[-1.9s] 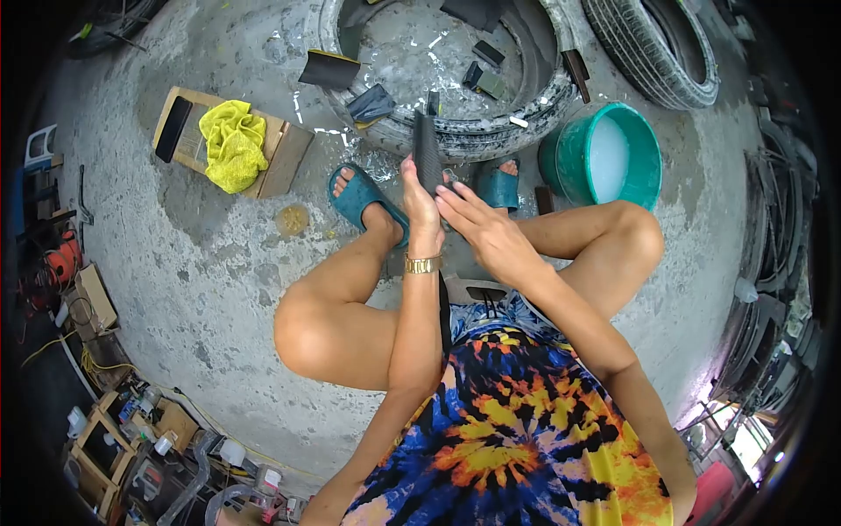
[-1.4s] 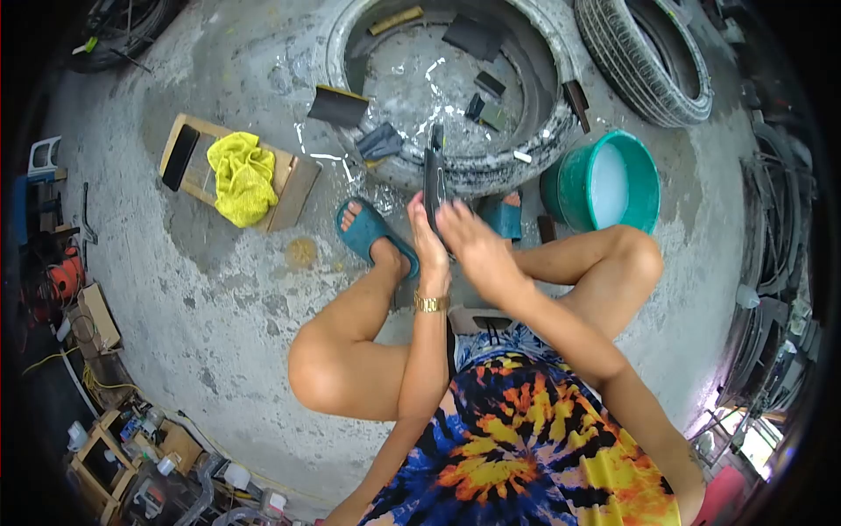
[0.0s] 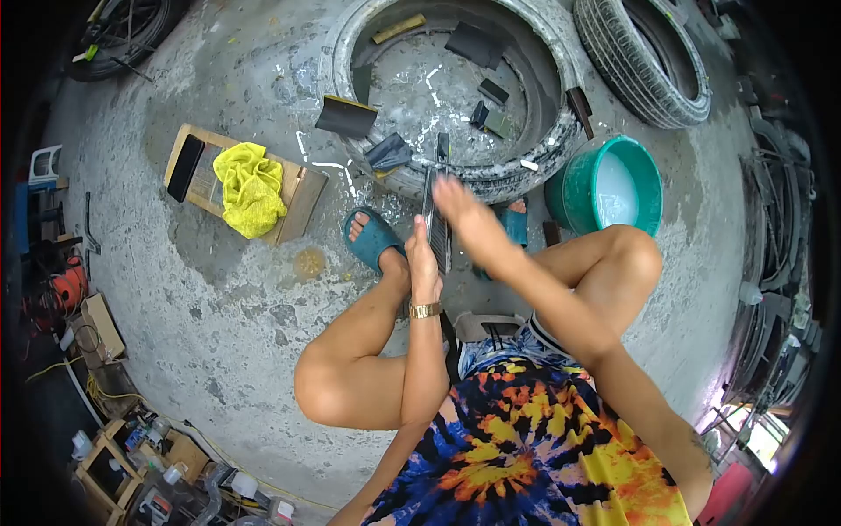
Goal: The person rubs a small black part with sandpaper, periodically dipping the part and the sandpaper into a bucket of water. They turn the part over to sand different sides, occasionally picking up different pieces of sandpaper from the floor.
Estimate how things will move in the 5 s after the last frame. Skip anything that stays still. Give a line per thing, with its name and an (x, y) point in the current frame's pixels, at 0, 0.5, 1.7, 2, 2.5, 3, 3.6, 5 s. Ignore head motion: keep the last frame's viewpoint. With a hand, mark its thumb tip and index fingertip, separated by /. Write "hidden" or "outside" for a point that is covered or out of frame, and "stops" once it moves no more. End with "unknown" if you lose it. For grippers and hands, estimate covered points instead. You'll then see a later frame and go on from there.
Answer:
black carbon-fiber part: (438, 221) (448, 217) (616, 164) (640, 183) (660, 183) (656, 190) (613, 149) (607, 167)
folded dark sandpaper with yellow pad: hidden hidden (615, 191) (675, 196) (667, 195) (660, 205) (623, 175) (621, 192)
left hand: (418, 216)/(434, 218) (427, 213)/(449, 220) (621, 189)/(608, 176) (636, 195)/(632, 187) (652, 215)/(647, 201) (621, 257)/(630, 210) (590, 219)/(594, 179) (577, 240)/(583, 198)
right hand: (460, 219)/(438, 189) (480, 249)/(452, 224) (623, 189)/(618, 181) (678, 199)/(674, 185) (676, 179)/(654, 171) (684, 189)/(641, 154) (613, 193)/(593, 154) (631, 165)/(607, 169)

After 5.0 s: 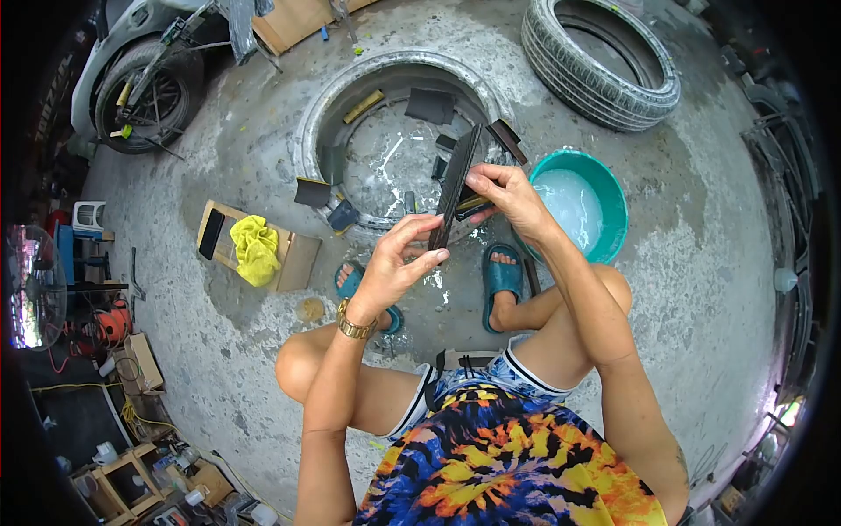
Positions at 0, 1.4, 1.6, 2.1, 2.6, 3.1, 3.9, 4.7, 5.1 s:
black carbon-fiber part: (453, 185) (447, 193) (449, 194) (451, 209) (390, 247) (401, 255) (398, 255) (397, 259) (400, 251)
folded dark sandpaper with yellow pad: (473, 203) (478, 201) (472, 210) (470, 200) (469, 191) (424, 198) (376, 207) (363, 222) (379, 206)
left hand: (441, 255)/(442, 219) (429, 254)/(426, 216) (429, 252)/(416, 202) (434, 247)/(425, 219) (398, 261)/(399, 245) (385, 258)/(417, 258) (383, 256)/(416, 260) (387, 258)/(412, 246) (385, 257)/(418, 262)
right hand: (468, 176)/(458, 187) (481, 163)/(456, 187) (460, 186)/(452, 198) (454, 200)/(451, 210) (472, 190)/(463, 160) (405, 240)/(384, 227) (390, 224)/(371, 212) (388, 255)/(368, 232) (396, 231)/(373, 211)

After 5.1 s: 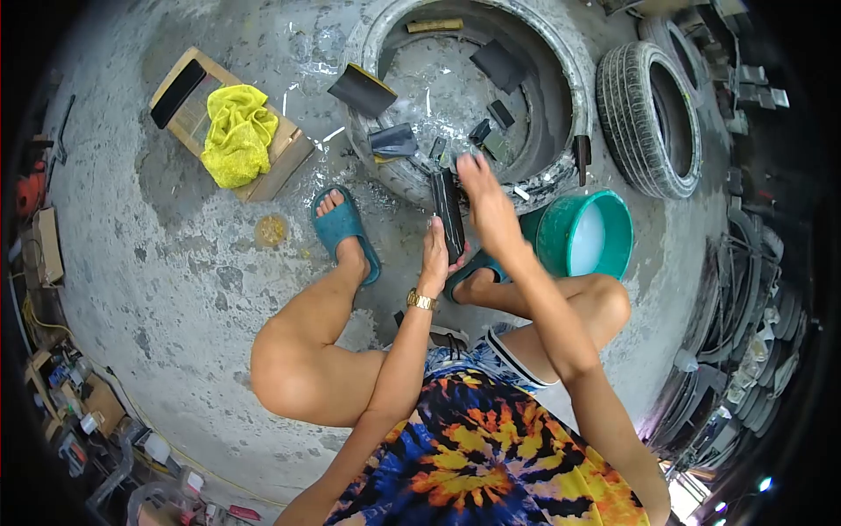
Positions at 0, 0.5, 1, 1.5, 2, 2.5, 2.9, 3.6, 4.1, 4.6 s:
black carbon-fiber part: (448, 214) (441, 213) (449, 201) (445, 207) (448, 208) (446, 215) (448, 216) (441, 211) (444, 216) (454, 198)
folded dark sandpaper with yellow pad: (467, 160) (451, 164) (466, 142) (481, 150) (496, 157) (477, 155) (462, 157) (448, 157) (437, 157) (484, 150)
left hand: (430, 215)/(459, 234) (434, 217)/(459, 228) (452, 207)/(458, 226) (452, 207)/(458, 228) (446, 210)/(452, 212) (432, 207)/(463, 213) (435, 204)/(457, 227) (423, 205)/(454, 217) (425, 203)/(452, 216) (451, 204)/(457, 221)
right hand: (473, 198)/(458, 164) (443, 204)/(439, 171) (487, 165)/(465, 137) (456, 181)/(442, 151) (501, 166)/(487, 145) (492, 175)/(482, 149) (457, 183)/(452, 149) (466, 168)/(449, 140) (462, 183)/(443, 148) (494, 159)/(486, 139)

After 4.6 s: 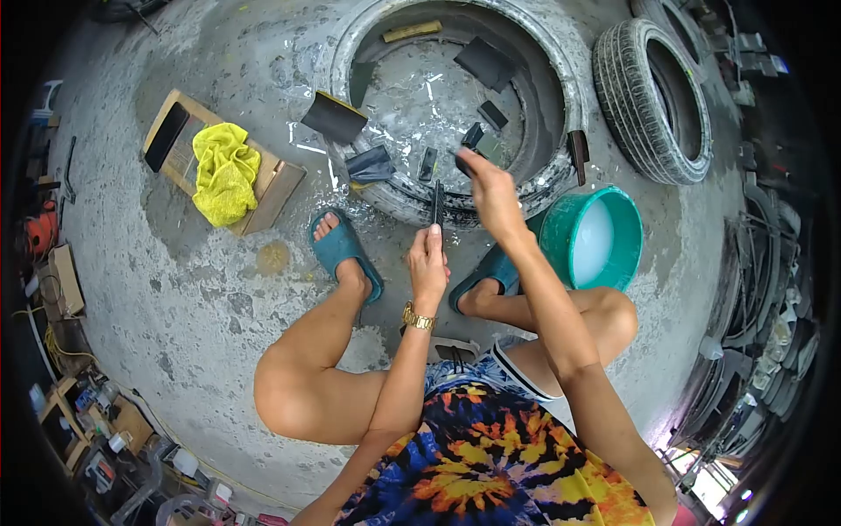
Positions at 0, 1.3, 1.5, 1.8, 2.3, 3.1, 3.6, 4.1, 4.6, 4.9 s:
black carbon-fiber part: (438, 217) (428, 232) (438, 248) (441, 260) (444, 239) (475, 230) (501, 269) (496, 262) (456, 248) (444, 233)
folded dark sandpaper with yellow pad: (464, 163) (431, 174) (366, 160) stops
folded dark sandpaper with yellow pad: (472, 135) (472, 135) (472, 135) (472, 135) (472, 135) (568, 154) (588, 246) (588, 228) (518, 158) (461, 253)
left hand: (434, 225)/(445, 240) (408, 224)/(446, 226) (424, 226)/(453, 231) (423, 230)/(443, 227) (428, 223)/(465, 243) (468, 230)/(492, 236) (514, 267)/(515, 260) (491, 250)/(504, 259) (441, 242)/(465, 251) (427, 243)/(445, 235)
right hand: (475, 173)/(465, 152) (435, 172)/(433, 149) (367, 157)/(366, 144) (370, 160)/(371, 137) (511, 107)/(506, 97) (577, 141)/(555, 140) (583, 240)/(577, 242) (584, 232)/(578, 218) (504, 167)/(517, 137) (453, 276)/(456, 240)

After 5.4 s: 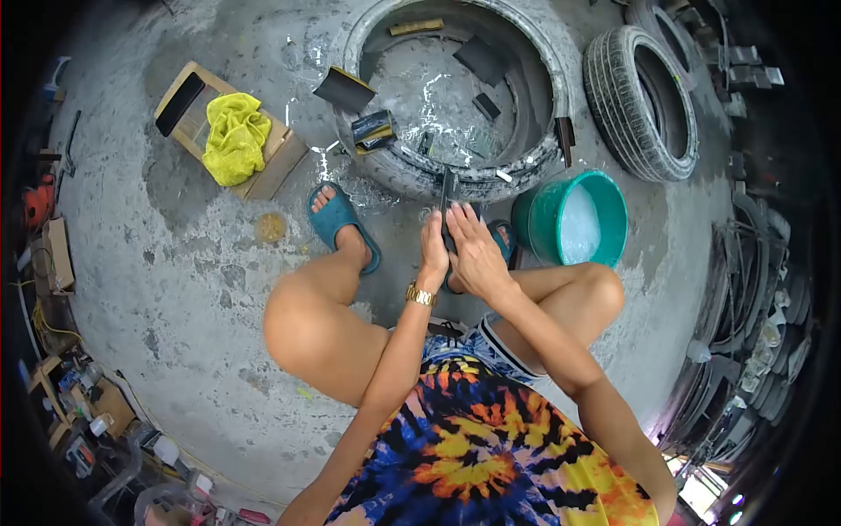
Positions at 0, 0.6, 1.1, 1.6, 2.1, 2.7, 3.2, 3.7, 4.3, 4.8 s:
black carbon-fiber part: (448, 208) (439, 194) (481, 218) (460, 221) (435, 207) (428, 206) (428, 222) (429, 213) (437, 207) (451, 219)
folded dark sandpaper with yellow pad: (469, 213) (488, 214) (502, 246) (484, 252) (464, 238) (441, 222) (445, 199) (450, 177) (459, 223) (478, 239)
left hand: (433, 209)/(451, 208) (470, 212)/(451, 188) (489, 252)/(467, 205) (464, 239)/(461, 218) (422, 208)/(433, 209) (408, 208)/(428, 213) (413, 210)/(433, 209) (417, 211)/(432, 203) (431, 208)/(422, 188) (450, 205)/(442, 187)
right hand: (453, 233)/(453, 200) (501, 219)/(498, 207) (504, 245)/(508, 229) (486, 244)/(478, 234) (458, 248)/(441, 219) (445, 237)/(433, 207) (445, 217)/(441, 186) (447, 221)/(441, 194) (458, 268)/(448, 236) (492, 289)/(477, 254)

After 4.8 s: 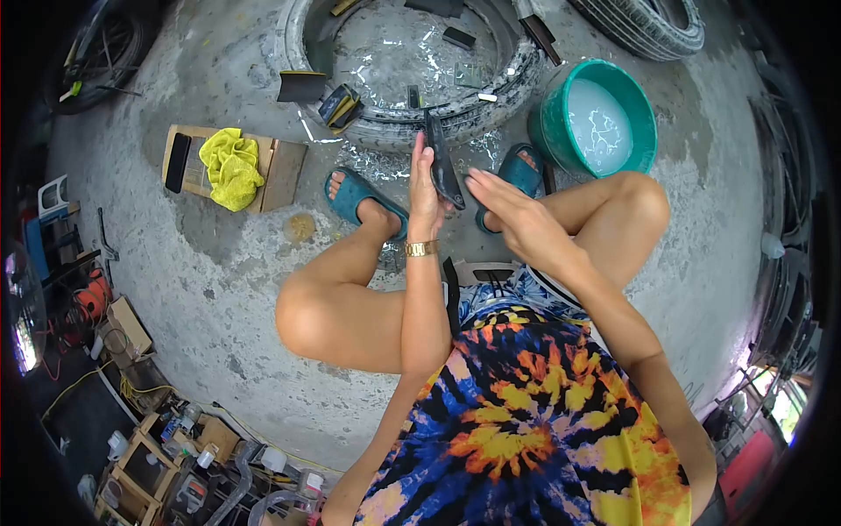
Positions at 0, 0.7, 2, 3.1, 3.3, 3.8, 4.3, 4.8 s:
black carbon-fiber part: (442, 160) (460, 153) (448, 180) (433, 157) (433, 165) (428, 177) (433, 162) (426, 170)
folded dark sandpaper with yellow pad: (471, 171) (507, 185) (507, 228) hidden hidden (422, 124) (428, 135) (435, 146)
left hand: (429, 147)/(423, 132) (447, 138)/(432, 126) (430, 156)/(429, 139) (419, 161)/(431, 147) (416, 161)/(425, 145) (410, 180)/(432, 163) (417, 167)/(427, 151) (409, 172)/(425, 153)
right hand: (500, 219)/(466, 187) (506, 221)/(483, 187) (527, 245)/(475, 229) (472, 209)/(448, 182) (465, 202)/(442, 175) (444, 167)/(420, 141) (460, 208)/(435, 179) (443, 185)/(425, 160)

